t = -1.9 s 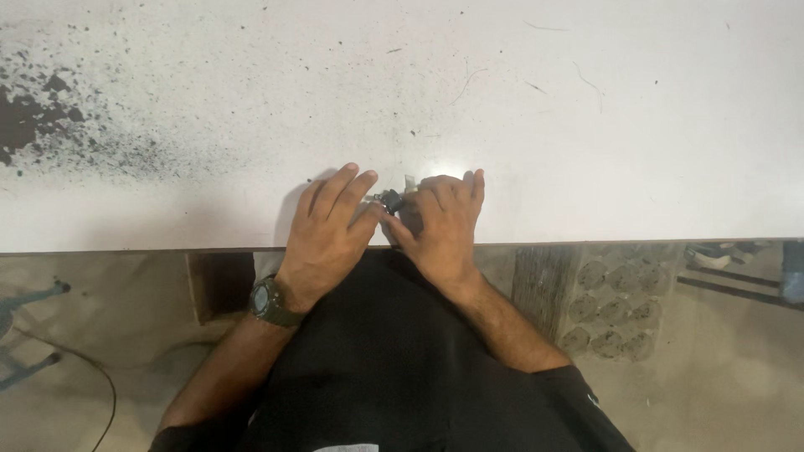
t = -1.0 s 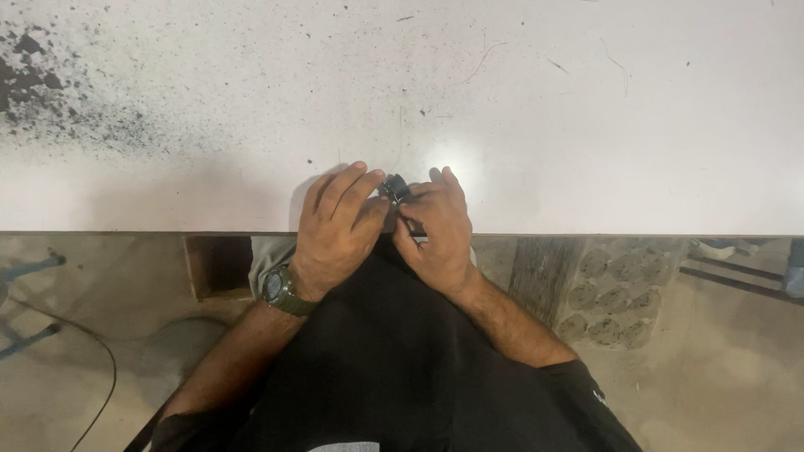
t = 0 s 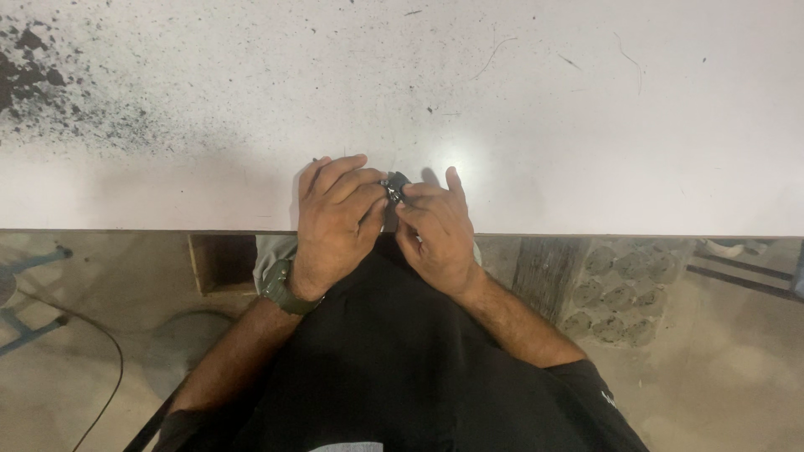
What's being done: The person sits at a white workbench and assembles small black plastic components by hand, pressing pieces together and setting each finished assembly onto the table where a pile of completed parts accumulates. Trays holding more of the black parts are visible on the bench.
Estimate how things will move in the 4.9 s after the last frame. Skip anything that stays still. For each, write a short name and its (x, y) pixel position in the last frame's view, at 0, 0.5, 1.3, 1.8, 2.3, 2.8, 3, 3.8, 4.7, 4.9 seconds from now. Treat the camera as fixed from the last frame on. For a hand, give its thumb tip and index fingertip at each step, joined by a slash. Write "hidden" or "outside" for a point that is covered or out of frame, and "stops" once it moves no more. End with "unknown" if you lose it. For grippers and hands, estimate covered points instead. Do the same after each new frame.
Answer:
small black plastic bobbin: (396, 186) (478, 166) (450, 174) (445, 184) (346, 196) (336, 204) (341, 190) (474, 107) stops
small black plastic bobbin: hidden hidden hidden hidden hidden hidden hidden (82, 9) (326, 216) (323, 213)
small blade with taped handle: (436, 179) (496, 146) (459, 158) (445, 166) (369, 218) (354, 219) (363, 213) (403, 185) (350, 205) (356, 201)
left hand: (382, 202)/(384, 192) (455, 181)/(458, 161) (416, 182)/(417, 181) (422, 187)/(422, 180) (335, 204)/(328, 200) (330, 213)/(324, 211) (322, 213)/(318, 210) (114, 13)/outside (307, 230)/(307, 218) (310, 227)/(305, 221)
right hand: (405, 215)/(403, 213) (469, 201)/(484, 168) (432, 192)/(446, 169) (424, 204)/(436, 179) (364, 219)/(370, 211) (357, 228)/(354, 222) (370, 211)/(364, 200) (399, 205)/(392, 195) (329, 234)/(343, 219) (337, 236)/(343, 220)

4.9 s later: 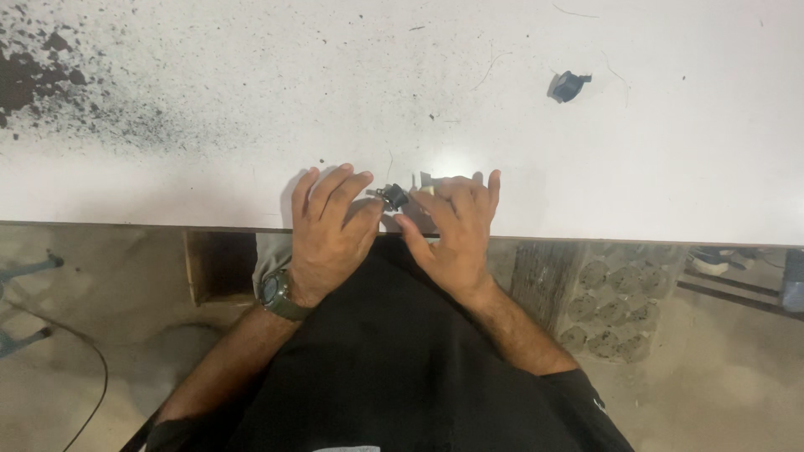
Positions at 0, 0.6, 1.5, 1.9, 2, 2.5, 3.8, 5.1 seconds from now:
small black plastic bobbin: (393, 196) (394, 197) (390, 202) (389, 203) (391, 201) (383, 207) (391, 214) (509, 115)
small blade with taped handle: (427, 185) (408, 228) (417, 215) (422, 209) (423, 208) (407, 189) (400, 240) (407, 171)
left hand: (379, 211)/(377, 204) (383, 211)/(379, 211) (375, 213)/(377, 207) (374, 218)/(375, 208) (375, 219)/(370, 194) (367, 213)/(367, 205) (372, 227)/(366, 225) (338, 188)/(332, 159)
right hand: (405, 219)/(415, 203) (400, 221)/(403, 213) (397, 228)/(396, 225) (404, 228)/(397, 223) (411, 224)/(411, 210) (386, 224)/(397, 201) (395, 241)/(400, 232) (385, 222)/(392, 187)

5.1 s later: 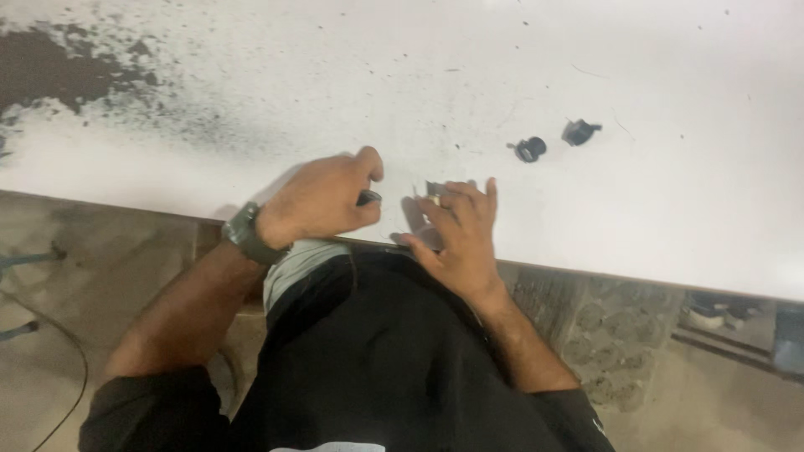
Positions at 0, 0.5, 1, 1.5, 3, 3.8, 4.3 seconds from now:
small black plastic bobbin: (368, 197) (410, 223) (411, 224) (412, 224) (408, 228) (407, 228) (405, 238)
small blade with taped handle: (435, 193) (439, 213) (451, 213) (429, 256) hidden (435, 212) (427, 220)
left hand: (370, 203)/(366, 177) (407, 249)/(435, 227) (404, 240)/(405, 227) (404, 241)/(406, 226) (400, 236)/(402, 231) (402, 233)/(402, 226) (406, 236)/(407, 226)
right hand: (409, 240)/(420, 207) (411, 245)/(431, 221) (421, 247)/(436, 222) (419, 249)/(426, 240) (417, 248)/(415, 249) (411, 244)/(423, 222) (408, 256)/(417, 231)

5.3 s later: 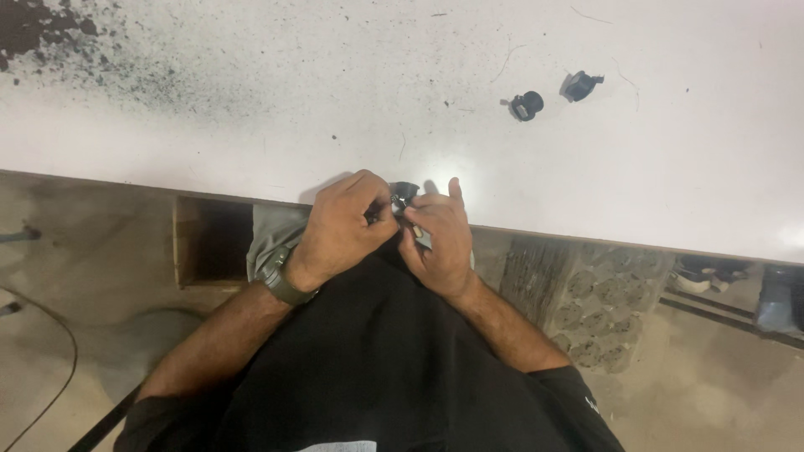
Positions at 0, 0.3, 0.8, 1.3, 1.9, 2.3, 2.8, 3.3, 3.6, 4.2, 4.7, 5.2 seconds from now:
small black plastic bobbin: (402, 195) (430, 179) (581, 119) stops
small black plastic bobbin: hidden hidden outside (275, 66) (422, 195) (418, 186) (409, 185) (411, 184) (408, 185) stops
small blade with taped handle: (415, 229) (441, 216) (504, 154) (470, 157) (439, 172) (442, 171) (451, 176) (424, 218) (421, 218) (419, 218) (422, 201) (425, 184)
left hand: (387, 208)/(382, 203) (409, 203)/(404, 197) outside (333, 125)/(341, 107) (408, 211)/(415, 197) (398, 224)/(389, 196) (393, 218)/(374, 194) (395, 198)/(393, 192) (392, 197)/(391, 193) (391, 197)/(390, 192) (389, 200)/(392, 192) (374, 201)/(368, 186)
right hand: (408, 224)/(409, 211) (429, 205)/(430, 196) (499, 162)/(513, 146) (470, 179)/(463, 166) (422, 215)/(428, 184) (408, 202)/(431, 184) (424, 207)/(437, 186) (415, 212)/(421, 204) (413, 213)/(418, 205) (411, 211)/(416, 208) (409, 215)/(409, 212) (417, 214)/(414, 209)

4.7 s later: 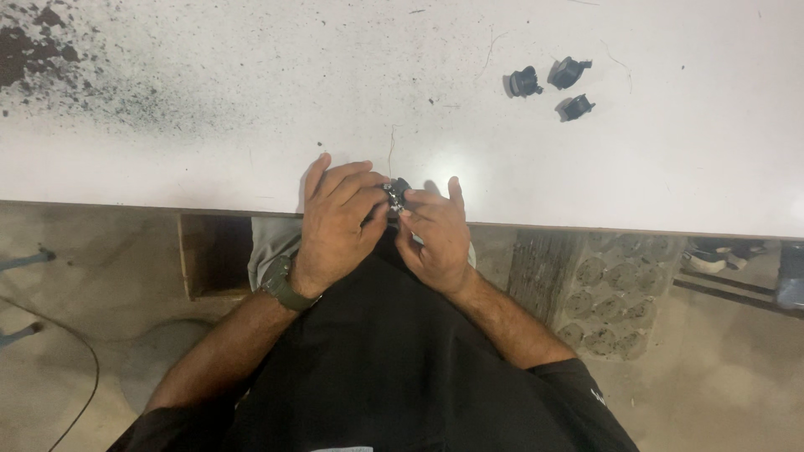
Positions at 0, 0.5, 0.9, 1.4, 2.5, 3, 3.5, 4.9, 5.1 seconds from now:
small black plastic bobbin: (397, 193) (396, 193) (392, 189) (387, 195) (393, 199) (400, 196) (539, 103) stops
small blade with taped handle: (417, 205) (419, 188) (420, 173) (414, 175) hidden (409, 229) (541, 148) (423, 177) (425, 183)
left hand: (384, 207)/(386, 198) (367, 209)/(360, 195) (385, 192)/(385, 182) (379, 206)/(382, 199) (374, 206)/(366, 203) (378, 209)/(372, 203) outside (379, 215)/(382, 199) (377, 220)/(379, 204)
right hand: (405, 219)/(404, 217) (412, 218)/(408, 215) (394, 210)/(406, 180) (390, 214)/(402, 186) (405, 223)/(407, 212) (403, 222)/(401, 213) (530, 153)/(545, 138) (397, 215)/(410, 188) (398, 220)/(415, 195)

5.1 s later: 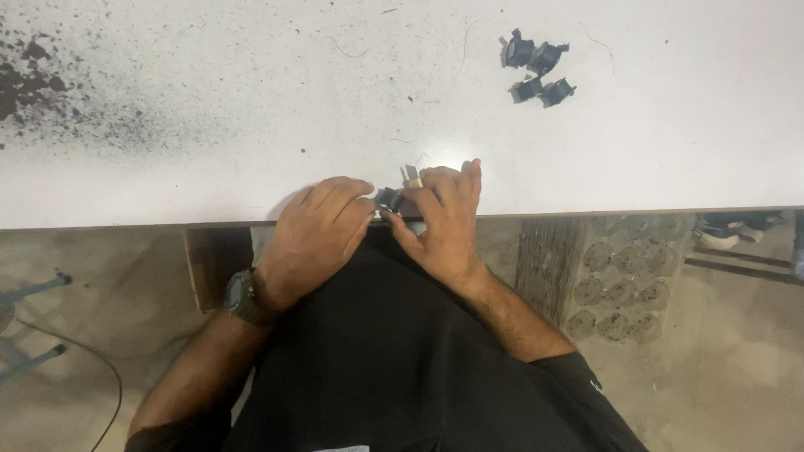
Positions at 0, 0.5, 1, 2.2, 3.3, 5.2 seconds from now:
small black plastic bobbin: (388, 200) (389, 197) (380, 196) (378, 194) (370, 194) (534, 83)
small black plastic bobbin: hidden hidden hidden hidden (102, 27) outside
small blade with taped handle: (413, 178) (407, 181) (418, 193) (400, 229) (392, 173) (460, 159)
left hand: (367, 219)/(367, 203) (374, 217)/(382, 195) (367, 214)/(364, 204) (366, 210)/(364, 203) (351, 209)/(348, 198) outside
right hand: (390, 218)/(404, 191) (388, 216)/(403, 188) (401, 218)/(404, 203) (391, 222)/(392, 217) (373, 210)/(381, 182) (462, 167)/(472, 147)

